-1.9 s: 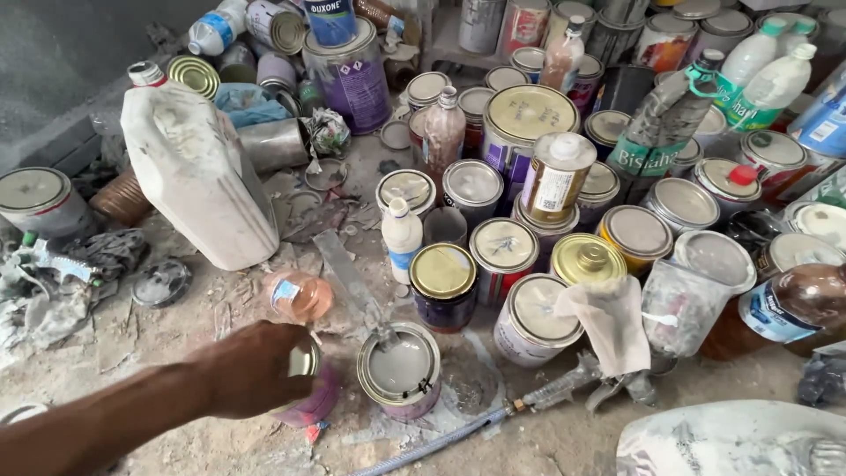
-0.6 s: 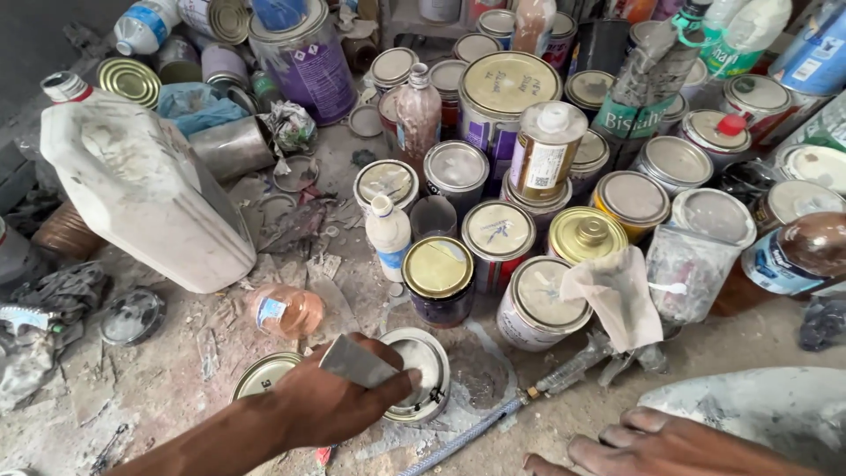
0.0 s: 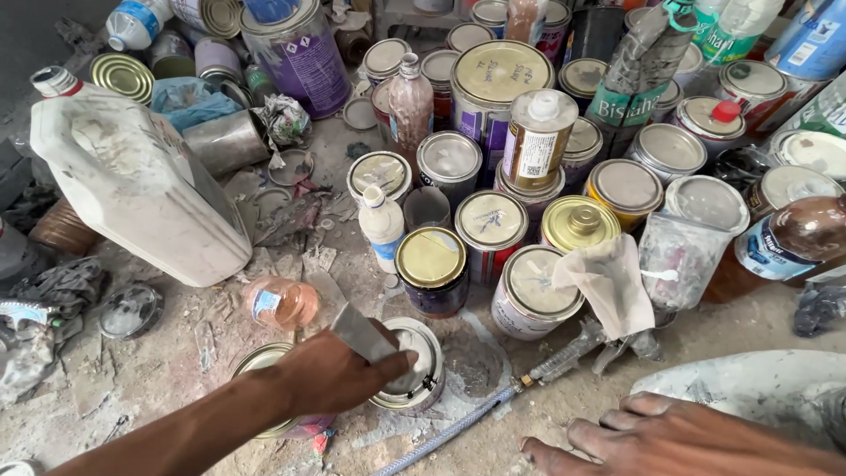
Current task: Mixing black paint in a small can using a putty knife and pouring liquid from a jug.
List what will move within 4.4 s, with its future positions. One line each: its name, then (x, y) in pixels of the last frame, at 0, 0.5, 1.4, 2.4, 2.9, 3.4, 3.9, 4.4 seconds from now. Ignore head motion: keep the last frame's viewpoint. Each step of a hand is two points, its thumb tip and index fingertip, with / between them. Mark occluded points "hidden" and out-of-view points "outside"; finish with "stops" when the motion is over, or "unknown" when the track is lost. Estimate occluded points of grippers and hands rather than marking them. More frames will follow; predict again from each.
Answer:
left hand: (405, 356)/(382, 375) (407, 357)/(389, 365) (407, 353)/(388, 361) (390, 339)/(368, 358) (387, 348)/(362, 361) (391, 354)/(377, 363) (405, 350)/(387, 356) (394, 342)/(373, 353)
right hand: outside/(543, 447) outside/(566, 399) (601, 439)/(575, 329) (586, 256)/(564, 299) (572, 290)/(581, 306) (568, 279)/(576, 299) stops

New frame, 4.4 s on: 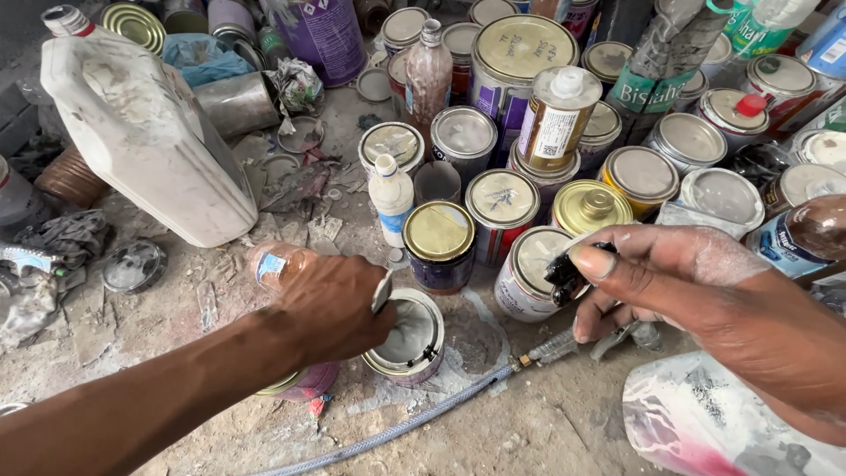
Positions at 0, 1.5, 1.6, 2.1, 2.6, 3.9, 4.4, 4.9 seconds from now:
right hand: (593, 253)/(595, 276) (585, 250)/(588, 276) (587, 251)/(591, 280) (591, 250)/(597, 276) (590, 248)/(595, 278) (616, 205)/(595, 254) (693, 149)/(603, 243) (686, 160)/(600, 238)

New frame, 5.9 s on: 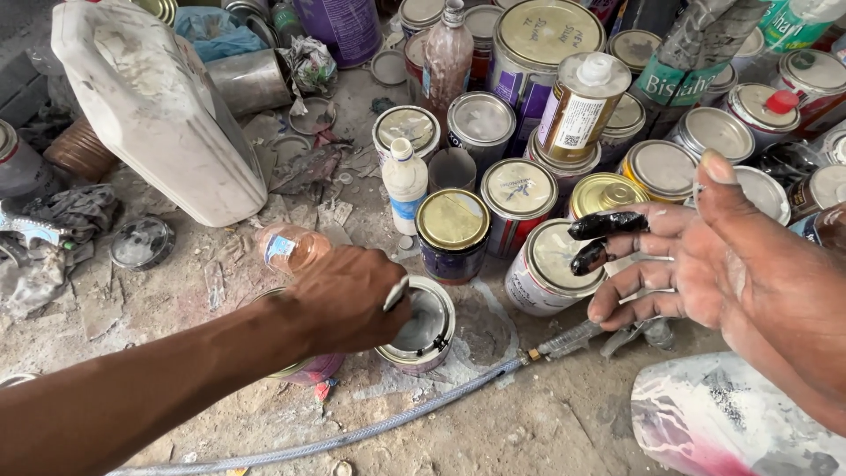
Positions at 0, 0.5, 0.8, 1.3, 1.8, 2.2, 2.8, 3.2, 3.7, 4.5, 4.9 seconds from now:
flat metal putty knife: (397, 295) (394, 279) (404, 285) (394, 276) (393, 287) (397, 286) (384, 279) stops
left hand: (406, 302)/(379, 316) (414, 302)/(387, 312) (411, 299)/(382, 314) (424, 302)/(396, 316) (420, 292)/(396, 303) (415, 295)/(391, 304) (407, 302)/(383, 314) (409, 299)/(384, 308) (406, 288)/(385, 300) (407, 287)/(384, 301) (419, 287)/(397, 296)
right hand: (711, 159)/(625, 235) (709, 155)/(622, 235) (706, 156)/(618, 238) (704, 153)/(627, 221) (703, 158)/(619, 237) (706, 165)/(623, 235) (697, 160)/(623, 223) (697, 160)/(619, 224) (685, 165)/(616, 232) (691, 164)/(611, 241) (696, 160)/(616, 234)

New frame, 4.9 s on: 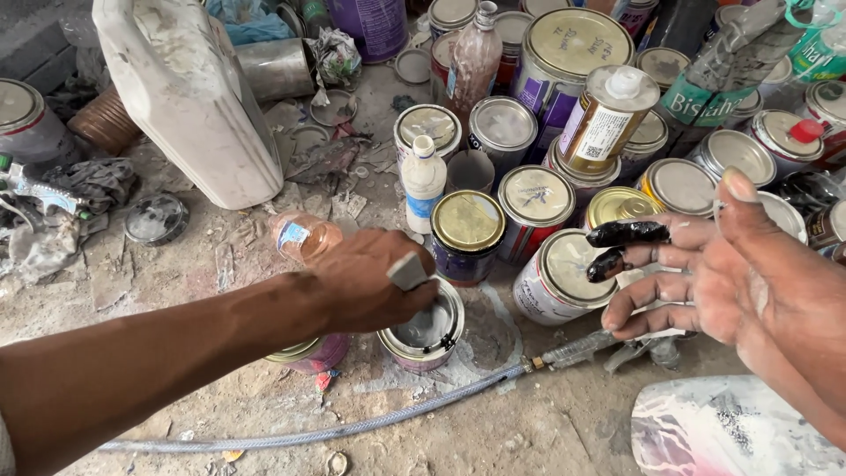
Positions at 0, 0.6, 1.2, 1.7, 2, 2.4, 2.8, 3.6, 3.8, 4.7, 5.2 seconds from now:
left hand: (440, 284)/(416, 291) (428, 299)/(402, 303) (421, 295)/(396, 302) (423, 299)/(397, 306) (416, 295)/(393, 303) (423, 299)/(396, 303) (425, 301)/(398, 307) (423, 299)/(393, 304) (435, 294)/(411, 302) (418, 292)/(385, 303) (421, 294)/(391, 301)

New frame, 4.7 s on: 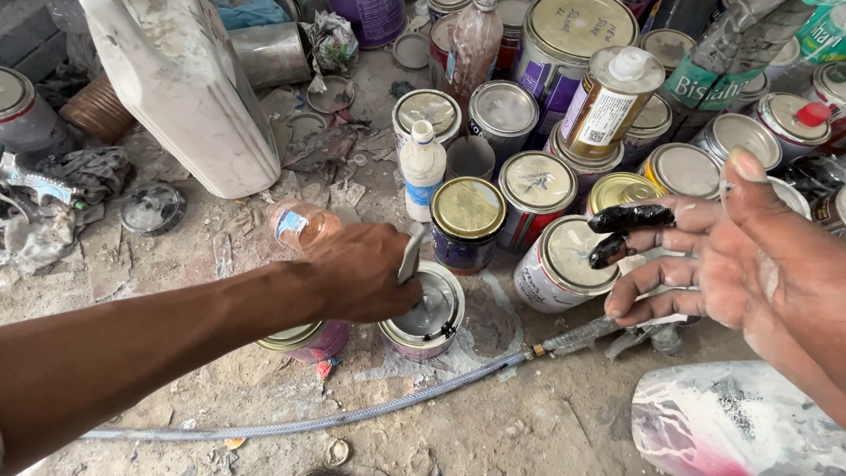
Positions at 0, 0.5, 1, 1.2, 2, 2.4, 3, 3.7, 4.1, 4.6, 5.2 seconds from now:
left hand: (418, 281)/(385, 292) (421, 283)/(390, 290) (435, 280)/(411, 283) (420, 288)/(392, 297) (420, 284)/(390, 293) (419, 280)/(389, 293) (440, 285)/(414, 293) (424, 287)/(396, 293) (425, 289)/(396, 296) (434, 283)/(408, 292) (418, 278)/(393, 288)
right hand: (736, 157)/(639, 226) (735, 162)/(632, 227) (736, 161)/(636, 228) (739, 159)/(636, 229) (737, 160)/(643, 218) (735, 161)/(636, 219) (733, 164)/(645, 220) (734, 164)/(635, 221) (733, 165)/(640, 217) (727, 168)/(638, 233) (722, 169)/(633, 230)

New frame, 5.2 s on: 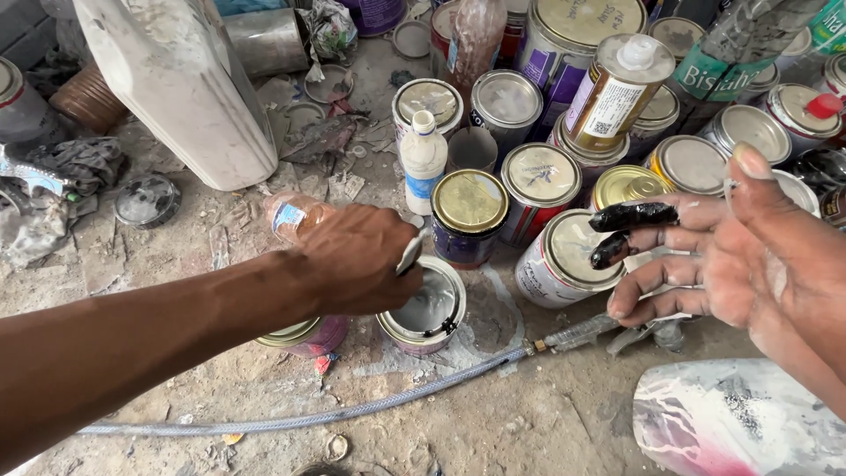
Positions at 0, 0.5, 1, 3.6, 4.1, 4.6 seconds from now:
flat metal putty knife: (411, 253) (419, 252) (412, 257) (397, 255) (402, 263) (379, 192)
left hand: (419, 272)/(393, 282) (418, 279)/(394, 286) (434, 284)/(408, 291) (407, 269)/(383, 277) (401, 282)/(373, 291) (400, 245)/(377, 229)
right hand: (736, 161)/(640, 223) (739, 157)/(644, 213) (740, 155)/(637, 228) outside/(674, 436) (666, 453)/(659, 437) (665, 464)/(637, 427)

